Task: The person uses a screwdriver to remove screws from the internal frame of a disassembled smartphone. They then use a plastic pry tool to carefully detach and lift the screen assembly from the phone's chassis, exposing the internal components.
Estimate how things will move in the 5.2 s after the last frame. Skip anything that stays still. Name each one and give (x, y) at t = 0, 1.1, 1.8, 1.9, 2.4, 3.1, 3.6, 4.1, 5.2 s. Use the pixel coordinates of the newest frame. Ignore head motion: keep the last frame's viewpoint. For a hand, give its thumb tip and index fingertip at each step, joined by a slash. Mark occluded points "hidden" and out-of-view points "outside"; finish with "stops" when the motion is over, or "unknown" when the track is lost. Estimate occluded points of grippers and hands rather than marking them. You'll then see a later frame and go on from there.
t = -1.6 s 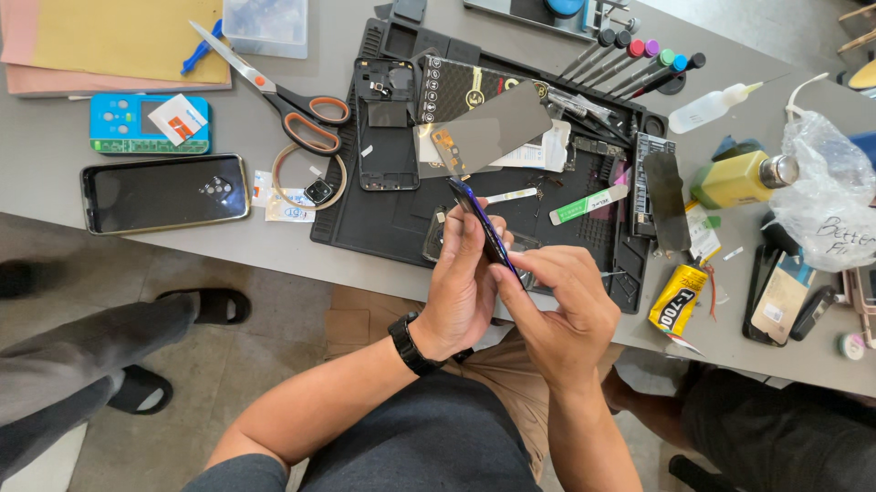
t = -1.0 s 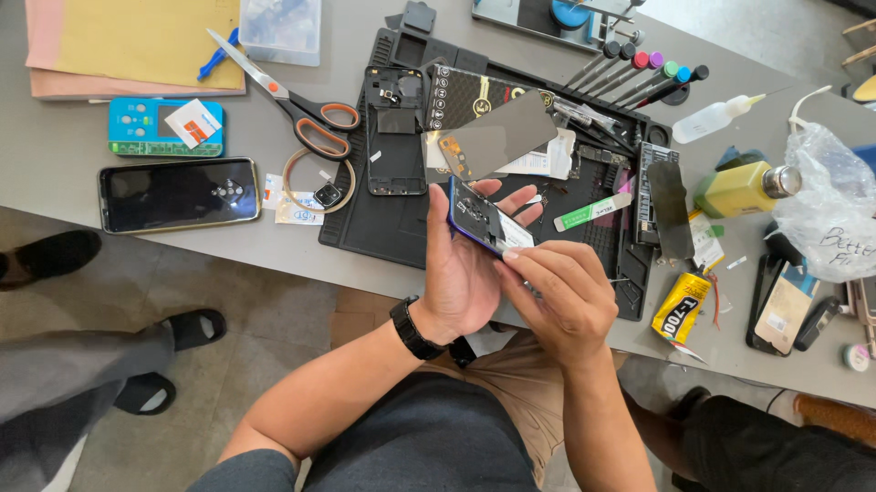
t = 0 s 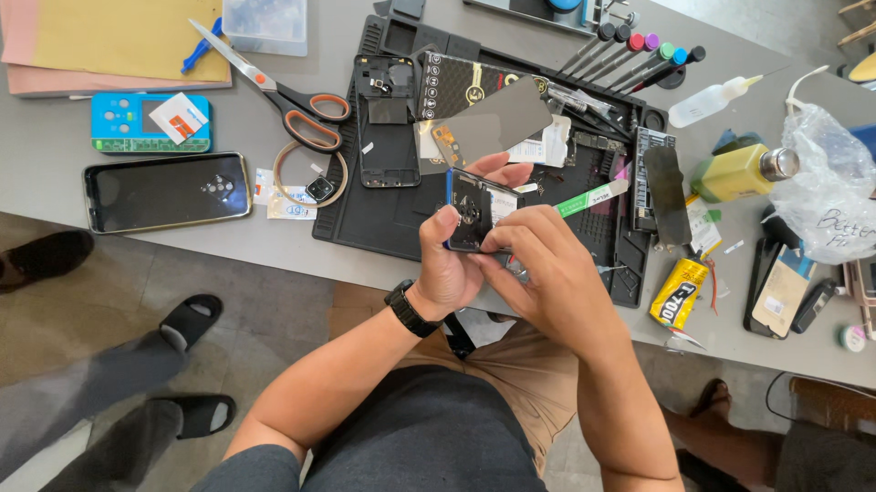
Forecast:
opened smartphone chassis with battery: (493, 216) (466, 196) (477, 187) (472, 188) (471, 198) (476, 196) (486, 188) (504, 194) (482, 200)
purple phone rim frame: (493, 219) (466, 200) (477, 190) (472, 192) (471, 202) (474, 200) (486, 191) (500, 199) (478, 206)
left hand: (447, 211)/(502, 157) (426, 170)/(463, 168) (405, 166)/(492, 128) (400, 161)/(477, 147) (402, 163)/(484, 155) (483, 188)/(414, 121) (492, 182)/(428, 122) (501, 196)/(459, 134) (485, 223)/(448, 138)
right hand: (481, 247)/(489, 245) (486, 219)/(486, 206) (472, 242)/(477, 224) (476, 233)/(477, 217) (467, 248)/(487, 217) (512, 265)/(523, 240) (538, 256)/(535, 244) (559, 262)/(562, 250) (533, 269)/(529, 256)

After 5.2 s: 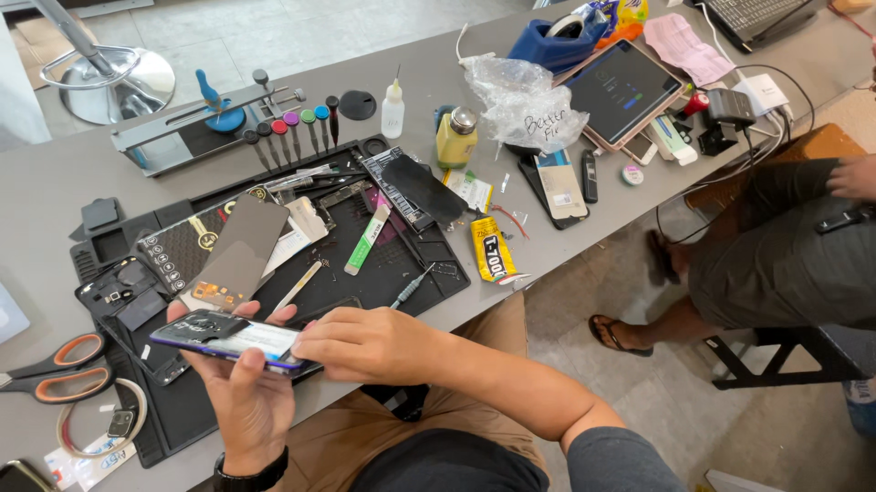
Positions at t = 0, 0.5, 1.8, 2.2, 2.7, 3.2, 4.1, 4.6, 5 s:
opened smartphone chassis with battery: (233, 339) (258, 332) (262, 317) (265, 316) (281, 318) (280, 309) (211, 330) (219, 346) (225, 358)
purple phone rim frame: (233, 346) (257, 336) (262, 317) (265, 316) (281, 318) (282, 306) (215, 330) (237, 329) (268, 301)
left hand: (254, 351)/(182, 307) (305, 343)/(187, 303) (290, 362)/(234, 266) (289, 361)/(245, 264) (280, 369)/(282, 274) (280, 360)/(248, 253) (269, 338)/(153, 293) (279, 365)/(181, 296) (275, 370)/(193, 310)
right hand: (319, 354)/(299, 352) (337, 344)/(310, 346) (299, 289)/(286, 268) (297, 289)/(291, 273) (315, 295)/(305, 278) (304, 281)/(263, 273) (282, 363)/(261, 314) (298, 354)/(273, 309) (325, 315)/(306, 293)

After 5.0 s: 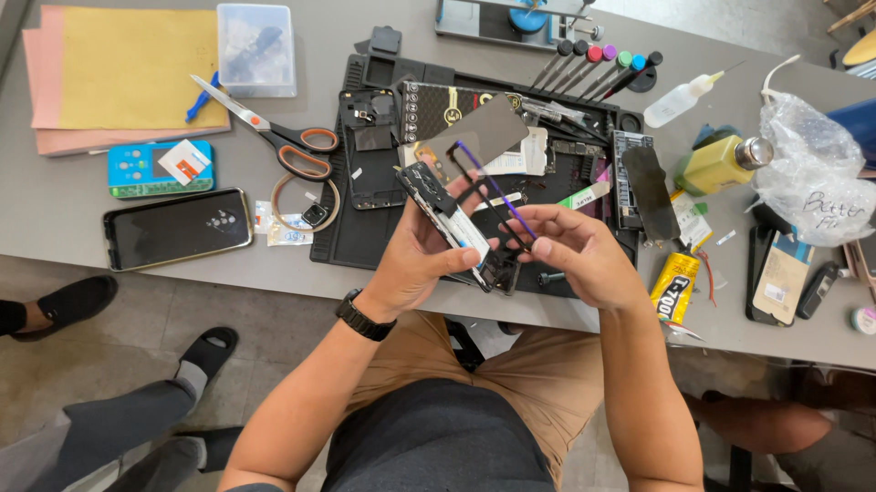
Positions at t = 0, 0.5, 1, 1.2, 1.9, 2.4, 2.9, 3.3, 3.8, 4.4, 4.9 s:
opened smartphone chassis with battery: (446, 224) (387, 216) (415, 211) (424, 210) (356, 205) (361, 217) (365, 222) (413, 234) (417, 236) (418, 240) (406, 249)
purple phone rim frame: (490, 200) (539, 196) (505, 223) (501, 228) (426, 225) (440, 233) (438, 235) (486, 248) (490, 251) (491, 254) (478, 265)
left hand: (482, 263)/(444, 166) (421, 223)/(406, 169) (436, 201)/(430, 156) (448, 204)/(442, 153) (371, 191)/(363, 149) (393, 213)/(372, 160) (402, 220)/(377, 165) (457, 243)/(428, 183) (464, 247)/(436, 187) (464, 258)/(437, 191) (449, 267)/(425, 202)
right hand: (535, 245)/(519, 214) (580, 227)/(544, 220) (559, 235)/(525, 245) (548, 236)/(517, 253) (494, 273)/(487, 266) (495, 274)/(500, 272) (530, 265)/(530, 260) (495, 219)/(497, 219) (489, 230)/(491, 229) (490, 230)/(490, 228) (484, 240)/(483, 239)

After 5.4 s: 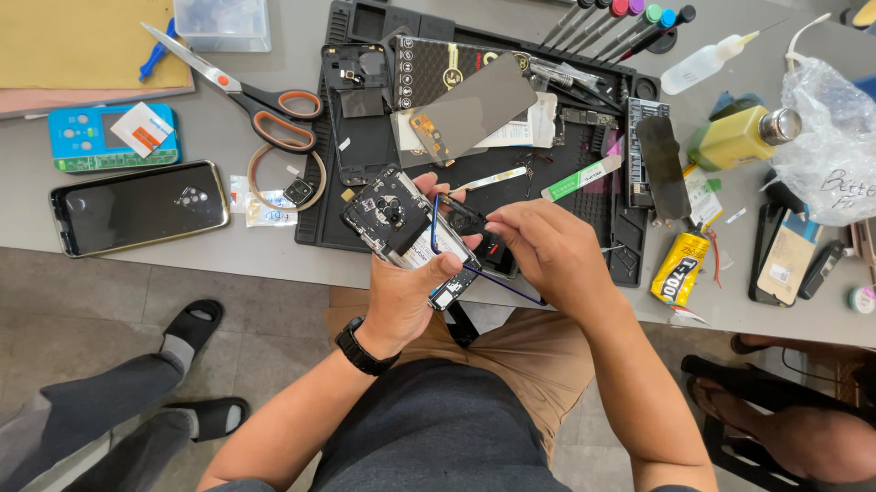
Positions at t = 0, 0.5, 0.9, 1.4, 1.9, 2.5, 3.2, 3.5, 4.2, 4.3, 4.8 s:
opened smartphone chassis with battery: (411, 236) (411, 242) (413, 243) (415, 244) (413, 249) (418, 263) (337, 229) (328, 236) (344, 243) (352, 245) (395, 251)
purple phone rim frame: (489, 250) (489, 252) (489, 255) (493, 254) (493, 258) (496, 269) (429, 235) (420, 236) (434, 249) (438, 251) (469, 257)
left hand: (466, 257)/(430, 180) (465, 271)/(434, 186) (472, 279)/(438, 191) (475, 275)/(442, 191) (477, 293)/(447, 202) (485, 323)/(456, 219) (365, 220)/(345, 171) (360, 227)/(334, 177) (385, 240)/(356, 186) (396, 242)/(366, 189) (455, 263)/(414, 199)
right hand: (496, 222)/(493, 220) (495, 224)/(491, 221) (496, 226)/(494, 225) (501, 224)/(498, 219) (501, 229)/(500, 223) (504, 235)/(503, 237) (490, 208)/(490, 206) (469, 225)/(480, 213) (486, 219)/(490, 217) (501, 211)/(505, 210) (460, 227)/(468, 228)

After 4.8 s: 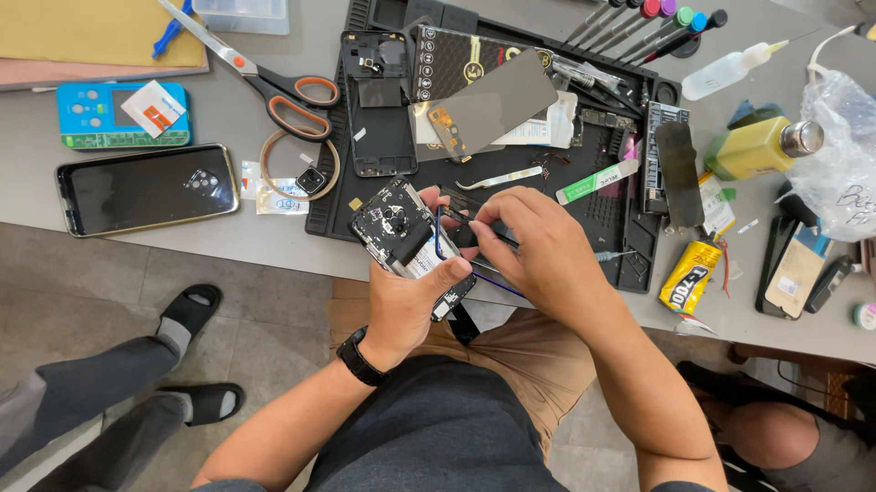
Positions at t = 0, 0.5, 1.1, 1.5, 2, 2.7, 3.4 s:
opened smartphone chassis with battery: (411, 246) (412, 248) (413, 253) (416, 253) (415, 250) (416, 247) (395, 237)
left hand: (473, 262)/(431, 194) (475, 272)/(434, 201) (475, 279)/(437, 205) (480, 289)/(442, 206) (478, 280)/(439, 204) (469, 253)/(436, 192) (436, 234)/(421, 174)
right hand: (478, 225)/(485, 227) (477, 231)/(483, 231) (484, 237)/(483, 234) (483, 239)/(480, 235) (486, 234)/(481, 233) (480, 228)/(480, 235) (558, 284)/(542, 275)

